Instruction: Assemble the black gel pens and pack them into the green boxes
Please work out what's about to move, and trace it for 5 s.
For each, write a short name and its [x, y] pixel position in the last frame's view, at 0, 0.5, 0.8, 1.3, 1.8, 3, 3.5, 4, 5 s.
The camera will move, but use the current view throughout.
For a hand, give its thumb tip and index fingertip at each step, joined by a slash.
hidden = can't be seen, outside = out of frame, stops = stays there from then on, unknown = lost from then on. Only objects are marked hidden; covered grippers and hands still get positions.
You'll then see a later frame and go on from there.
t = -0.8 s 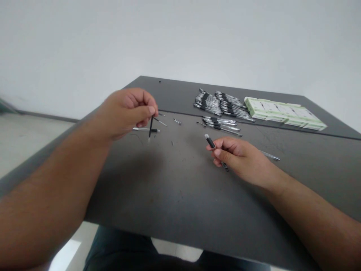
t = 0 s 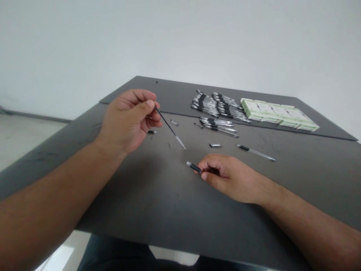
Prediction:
clear pen barrel with black grip: [196, 168] [193, 178] [198, 164] [201, 155] stops
black ink refill: [170, 127] [163, 119] [151, 106] [172, 130] [175, 132] stops
left hand: [157, 104]/[152, 98] [147, 97]/[143, 90] [127, 81]/[119, 73] [159, 107]/[154, 103] [161, 108]/[157, 105] stops
right hand: [203, 174]/[201, 177] [201, 186]/[198, 189] [203, 173]/[203, 175] [205, 165]/[203, 167] [203, 168]/[202, 170] [203, 168]/[203, 171] [204, 167]/[203, 170] stops

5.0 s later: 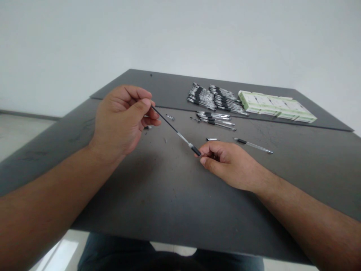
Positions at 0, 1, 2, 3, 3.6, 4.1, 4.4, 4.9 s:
clear pen barrel with black grip: [197, 151] [196, 152] [203, 143] [198, 150] [196, 154] stops
small silver pen tip: [165, 140] [165, 140] [166, 140] [186, 141] [189, 150] stops
left hand: [155, 101]/[149, 97] [164, 108]/[158, 105] [164, 141]/[167, 137] [185, 141]/[184, 141] [185, 149]/[187, 150] [184, 150]/[186, 152] [183, 151]/[185, 154] [184, 152]/[185, 150]
right hand: [201, 160]/[201, 162] [201, 161]/[201, 163] [207, 150]/[202, 151] [204, 155]/[201, 158] [202, 157]/[197, 158] [197, 160]/[199, 164] [196, 163]/[196, 163] [199, 158]/[197, 160]

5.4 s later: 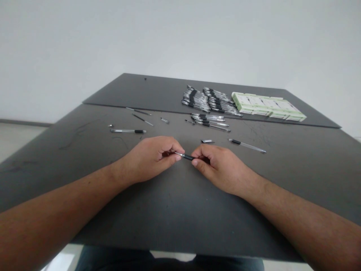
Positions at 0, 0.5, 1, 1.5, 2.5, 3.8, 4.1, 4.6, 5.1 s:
clear pen barrel with black grip: [189, 157] [200, 143] [224, 119] [213, 128] [195, 151] [210, 130] [207, 128] stops
small silver pen tip: [182, 155] [191, 137] [216, 110] [205, 121] hidden hidden hidden hidden hidden
clear pen cap with black clip: [207, 142] [207, 142] [208, 142] [183, 135] [186, 148] [201, 128] [199, 126] stops
left hand: [178, 156]/[180, 156] [175, 154]/[182, 141] [202, 140]/[202, 138] [178, 139]/[177, 136] [179, 148]/[181, 146] [178, 148]/[179, 149] [181, 155]/[182, 156] [182, 155]/[183, 157] [173, 148]/[176, 149]
right hand: [194, 162]/[192, 162] [205, 147]/[204, 149] [223, 123]/[223, 126] [215, 133]/[214, 134] [201, 154]/[200, 155] [216, 132]/[212, 131] [215, 130]/[212, 130] [213, 131]/[212, 130] [208, 144]/[206, 143]

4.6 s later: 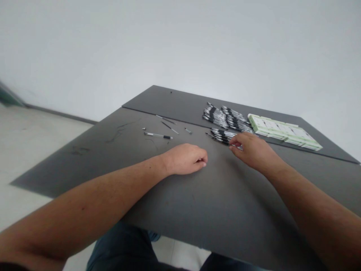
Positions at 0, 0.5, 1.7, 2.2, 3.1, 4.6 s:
clear pen barrel with black grip: [159, 135] [159, 135] [211, 143] [222, 161] [217, 159] [232, 156]
black ink refill: [169, 126] [169, 126] [169, 126] [169, 126] hidden [216, 161]
left hand: [202, 164]/[203, 165] [195, 156]/[197, 158] [208, 141]/[204, 139] [197, 147]/[197, 149] [184, 146]/[187, 143] [209, 158]/[212, 158]
right hand: [231, 146]/[230, 145] [227, 157]/[224, 156] [217, 169]/[214, 147] [218, 168]/[209, 160] [218, 171]/[207, 163] [221, 163]/[221, 165]

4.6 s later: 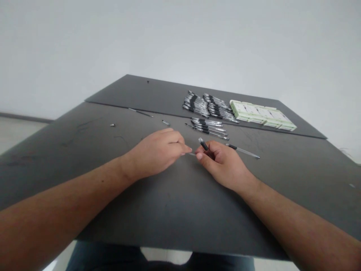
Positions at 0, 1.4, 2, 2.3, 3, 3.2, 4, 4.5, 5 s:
clear pen barrel with black grip: [205, 146] [207, 141] [202, 144] [201, 145] [201, 145] [199, 146] [193, 151] stops
black ink refill: [190, 154] [185, 137] [175, 124] [179, 129] [179, 129] [183, 135] hidden hidden hidden
left hand: [184, 150]/[189, 150] [179, 125]/[176, 128] [161, 104]/[159, 114] [165, 108]/[162, 116] [167, 109]/[162, 117] [174, 118]/[170, 123] [185, 148]/[183, 149] [159, 132]/[162, 130] [108, 126]/[111, 122]
right hand: [198, 154]/[199, 157] [198, 150]/[199, 157] [204, 148]/[199, 151] [203, 149]/[199, 152] [203, 149]/[199, 151] [202, 150]/[199, 153] [198, 156]/[198, 155] stops

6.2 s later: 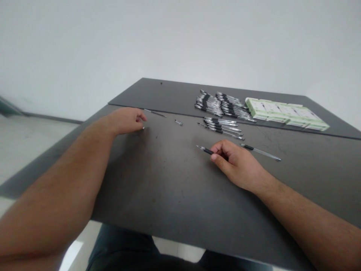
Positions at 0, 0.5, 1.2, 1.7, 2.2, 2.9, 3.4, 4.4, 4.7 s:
small silver pen tip: [143, 128] [145, 127] [166, 134] [195, 144] [201, 151] [203, 150] [203, 153] [202, 154] [203, 156]
left hand: [142, 126]/[146, 122] [142, 129]/[143, 129] [153, 129]/[152, 130] [190, 147]/[189, 146] [194, 151]/[193, 151] [197, 151]/[196, 150] [196, 154]/[194, 156] stops
right hand: [213, 156]/[213, 155] [213, 157]/[212, 156] [212, 157]/[211, 156] [213, 156]/[211, 154] [211, 158]/[209, 156] [212, 157]/[209, 156] [210, 158]/[207, 160] [212, 158]/[209, 158] [212, 161]/[210, 161]

